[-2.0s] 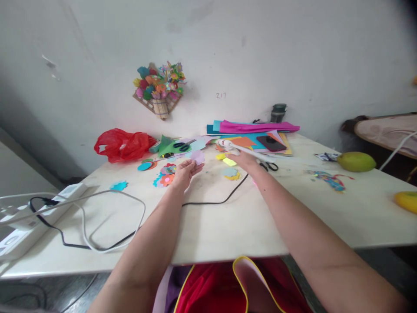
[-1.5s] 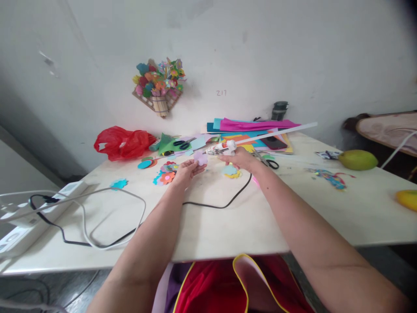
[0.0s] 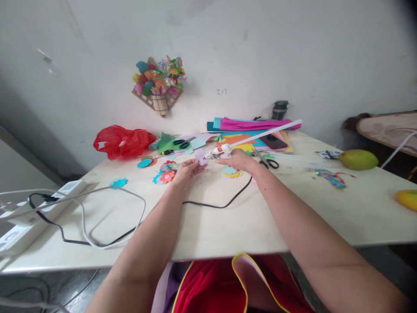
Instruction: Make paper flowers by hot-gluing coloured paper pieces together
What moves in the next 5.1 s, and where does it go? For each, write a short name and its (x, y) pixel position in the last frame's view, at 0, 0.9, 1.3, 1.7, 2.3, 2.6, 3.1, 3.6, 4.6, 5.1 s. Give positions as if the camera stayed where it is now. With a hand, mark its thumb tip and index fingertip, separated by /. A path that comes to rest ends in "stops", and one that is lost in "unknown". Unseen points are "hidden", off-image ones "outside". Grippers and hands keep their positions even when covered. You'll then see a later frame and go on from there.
white hot glue gun: (222, 152) (212, 160) (205, 170) (214, 172) stops
lilac paper flower: (201, 159) (191, 152) (198, 153) (207, 157) (209, 159) (210, 159) stops
left hand: (200, 161)/(201, 162) (191, 155)/(189, 156) (197, 157)/(195, 158) (204, 160)/(202, 161) (206, 162)/(204, 163) (206, 162)/(205, 163) (206, 161)/(205, 162) stops
right hand: (217, 161)/(222, 162) (218, 166)/(217, 160) (212, 170)/(212, 166) (249, 161)/(252, 158) (246, 163)/(252, 158) (250, 163)/(253, 158) (231, 157)/(231, 154) (215, 156)/(214, 157) (214, 159)/(212, 159) (215, 156)/(212, 148)

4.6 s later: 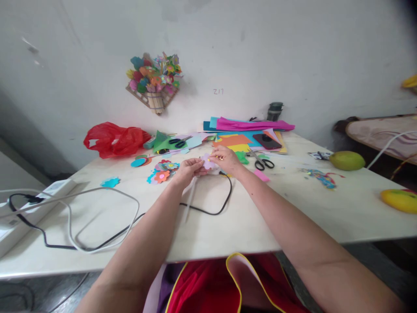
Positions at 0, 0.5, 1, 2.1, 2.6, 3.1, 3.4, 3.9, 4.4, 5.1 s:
right hand: (210, 159)/(208, 159) (211, 155)/(208, 148) (208, 160)/(215, 164) stops

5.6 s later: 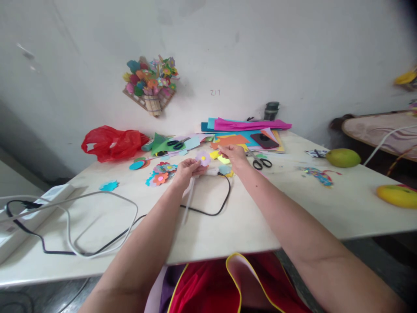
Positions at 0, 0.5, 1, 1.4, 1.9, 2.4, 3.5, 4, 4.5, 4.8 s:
right hand: (218, 145)/(221, 151) (212, 151)/(215, 155) (211, 151)/(210, 152) (210, 156)/(212, 158) (206, 160)/(209, 161) (206, 161)/(207, 162) (208, 156)/(212, 158) (210, 153)/(215, 158) (218, 148)/(220, 156) (208, 157)/(215, 160)

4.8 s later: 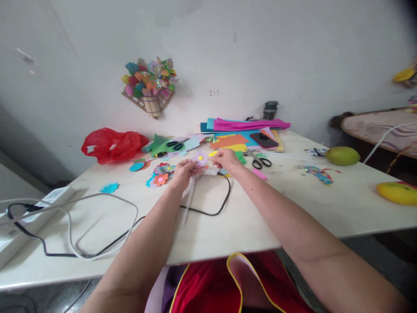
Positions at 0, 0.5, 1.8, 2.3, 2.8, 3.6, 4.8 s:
right hand: (207, 158)/(214, 160) (210, 153)/(214, 158) (211, 149)/(217, 160) (204, 161)/(212, 162) (207, 156)/(215, 159) (208, 157)/(214, 160) (216, 156)/(210, 155)

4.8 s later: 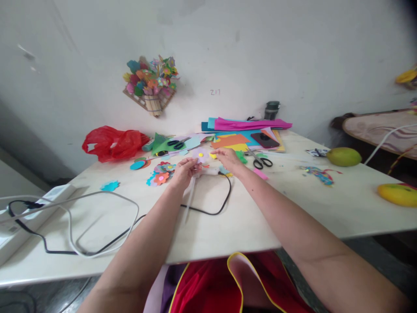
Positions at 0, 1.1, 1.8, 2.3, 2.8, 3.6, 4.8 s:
lilac paper flower: (201, 156) (206, 160) (207, 160) (206, 160) (207, 162) stops
small yellow paper circle: (201, 156) (206, 160) (207, 160) (206, 160) (208, 162) hidden hidden
left hand: (198, 160)/(195, 161) (203, 163)/(200, 165) stops
right hand: (217, 155)/(211, 155) (213, 149)/(218, 155) (217, 148)/(219, 154) (217, 152)/(220, 156) (208, 157)/(211, 162) (206, 161)/(213, 164) (206, 162)/(212, 165)

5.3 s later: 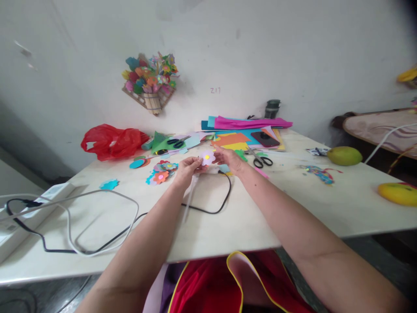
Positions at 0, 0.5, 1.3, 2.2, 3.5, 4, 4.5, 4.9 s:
right hand: (216, 146)/(211, 155) (233, 135)/(233, 145) (211, 151)/(217, 151) (209, 155)/(213, 159) (209, 156)/(215, 160) (209, 154)/(213, 160) (208, 159)/(214, 162) (210, 154)/(213, 161)

